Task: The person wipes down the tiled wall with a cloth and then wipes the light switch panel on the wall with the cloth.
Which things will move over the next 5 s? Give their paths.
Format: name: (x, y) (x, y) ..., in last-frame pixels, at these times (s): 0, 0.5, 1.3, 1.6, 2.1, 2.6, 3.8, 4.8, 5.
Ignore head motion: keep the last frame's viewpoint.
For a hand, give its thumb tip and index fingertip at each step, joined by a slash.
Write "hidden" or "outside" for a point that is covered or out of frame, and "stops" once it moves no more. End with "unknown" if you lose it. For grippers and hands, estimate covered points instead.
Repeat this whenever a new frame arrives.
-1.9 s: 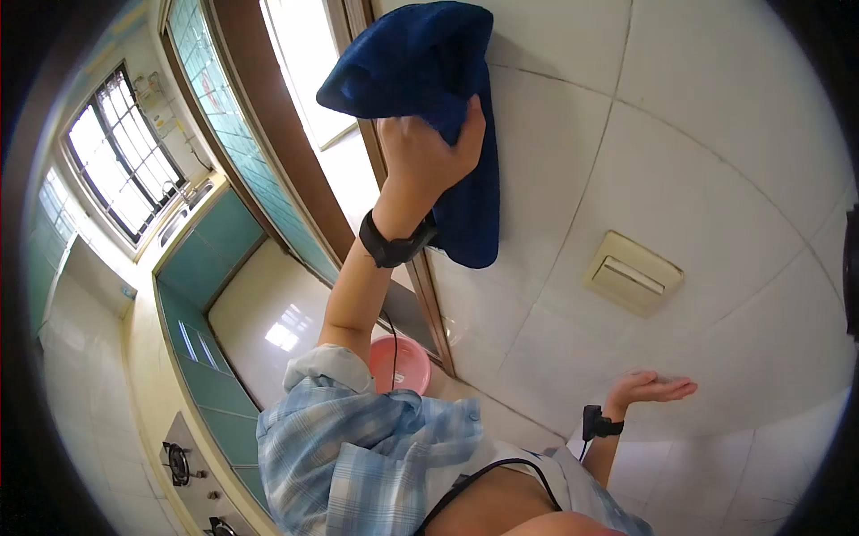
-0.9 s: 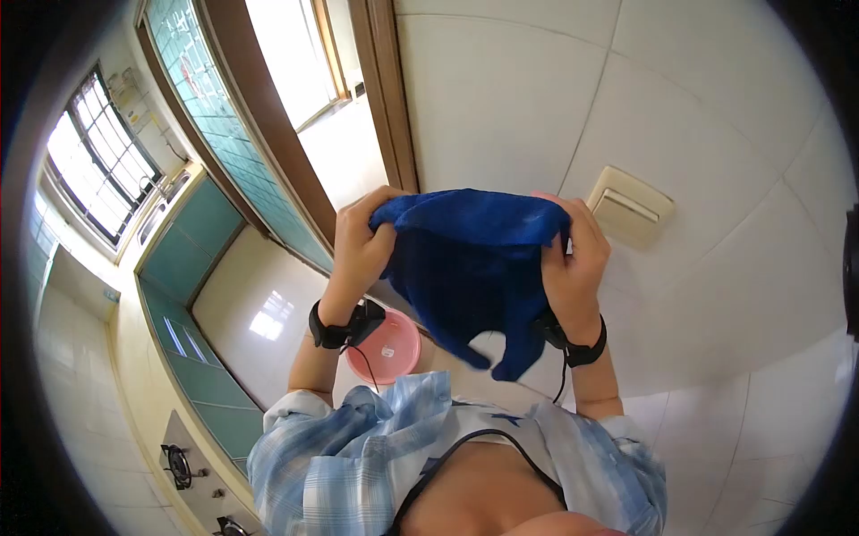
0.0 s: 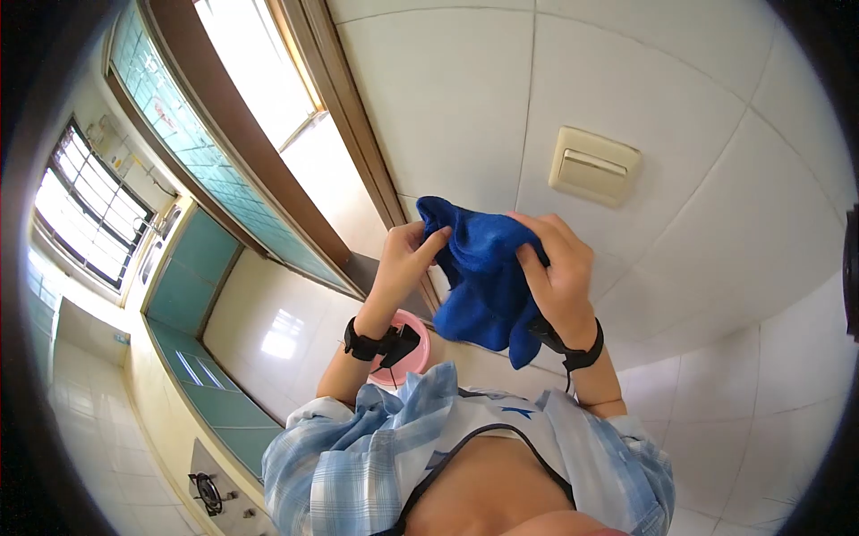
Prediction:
dark blue cleaning cloth: (483, 272) (497, 273) (569, 288) (582, 320) (563, 279) (567, 172) (612, 171) (623, 140) (614, 126)
left hand: (448, 233)/(444, 240) (462, 271)/(448, 245) (551, 278)/(544, 253) (559, 294)/(557, 276) (544, 270)/(552, 253) (560, 175)/(578, 132) (621, 171)/(635, 150) (642, 147)/(651, 123) (598, 128)/(613, 103)
right hand: (517, 240)/(515, 212) (513, 251)/(513, 227) (592, 275)/(596, 265) (589, 281)/(593, 269) (592, 263)/(590, 249) (675, 251)/(675, 239) (681, 252)/(677, 237) (624, 190)/(633, 185) (624, 179)/(635, 170)

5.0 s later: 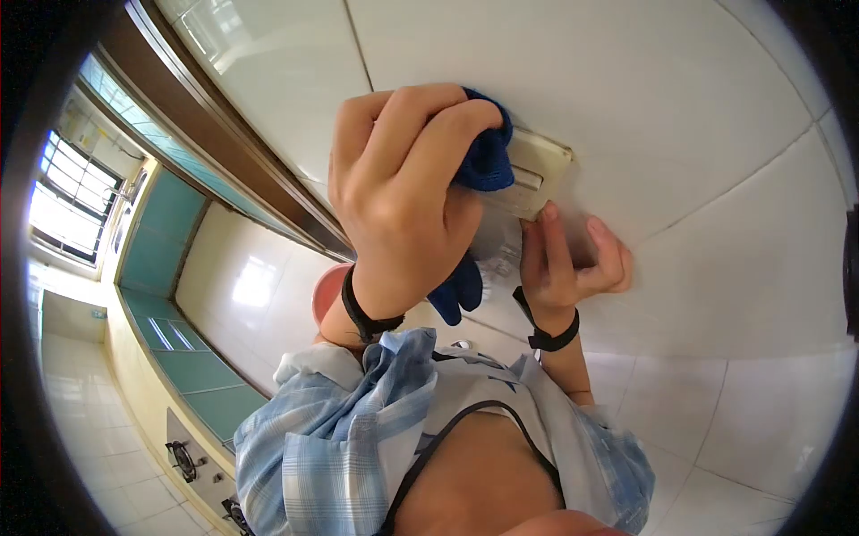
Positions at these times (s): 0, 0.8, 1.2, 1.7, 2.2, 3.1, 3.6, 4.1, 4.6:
dark blue cleaning cloth: (472, 161) (505, 167) (514, 172) (473, 182) (453, 178) (423, 158) (434, 164) (445, 163) (469, 159)
left hand: (442, 164)/(476, 115) (533, 162)/(567, 125) (544, 171)/(580, 133) (558, 216)/(600, 178) (575, 199)/(609, 164) (435, 160)/(450, 116) (433, 162)/(458, 114) (457, 162)/(466, 113) (491, 177)/(510, 130)
right hand: (531, 213)/(545, 206) (537, 208)/(539, 203) (529, 208)/(538, 204) (528, 214)/(539, 218) (527, 208)/(543, 216) (534, 194)/(546, 185) (548, 194)/(554, 182) (547, 189)/(557, 179) (556, 184)/(562, 176)

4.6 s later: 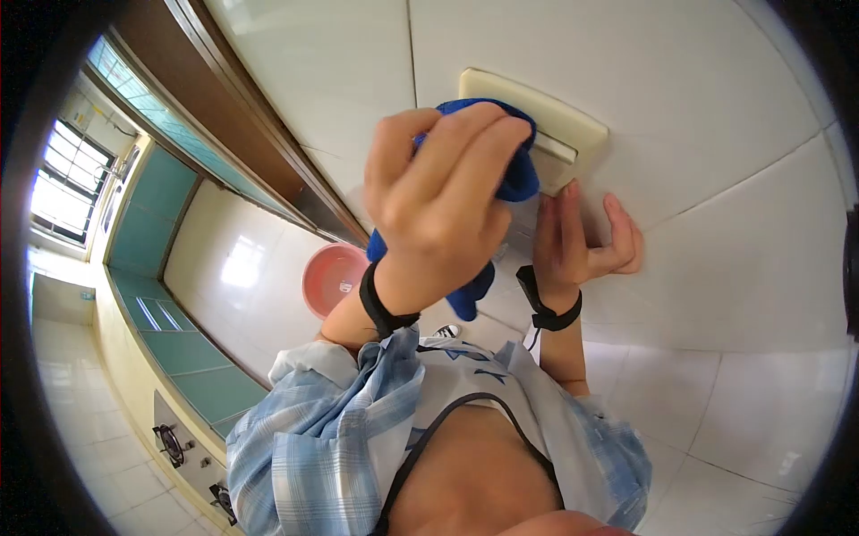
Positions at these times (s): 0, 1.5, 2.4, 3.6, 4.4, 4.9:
dark blue cleaning cloth: (476, 167) (440, 136) (467, 121) (530, 139) (557, 146) (610, 190)
left hand: (497, 186)/(521, 144) (469, 134)/(498, 106) (477, 125)/(505, 103) (556, 146)/(572, 129) (571, 160)/(580, 147) (620, 215)/(644, 202)
right hand: (557, 190)/(563, 184) (554, 177)/(572, 167) unknown

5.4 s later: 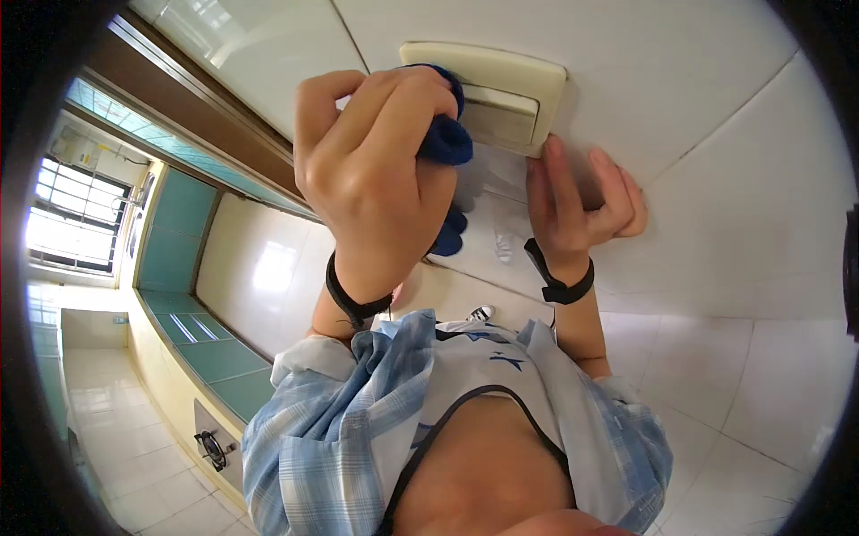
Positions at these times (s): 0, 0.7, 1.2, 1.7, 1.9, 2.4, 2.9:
dark blue cleaning cloth: (436, 138) (501, 152) (516, 170) (512, 161) (493, 169) (514, 171) (541, 201)
left hand: (430, 124)/(443, 103) (503, 152)/(520, 137) (502, 163)/(515, 147) (521, 172)/(542, 148) (492, 148)/(497, 132) (515, 176)/(523, 161) (553, 215)/(561, 209)
right hand: (538, 152)/(546, 141) (550, 157)/(556, 144) (550, 157)/(560, 149) (548, 165)/(556, 157) (551, 167)/(556, 157) (548, 171)/(563, 156) (559, 203)/(579, 191)

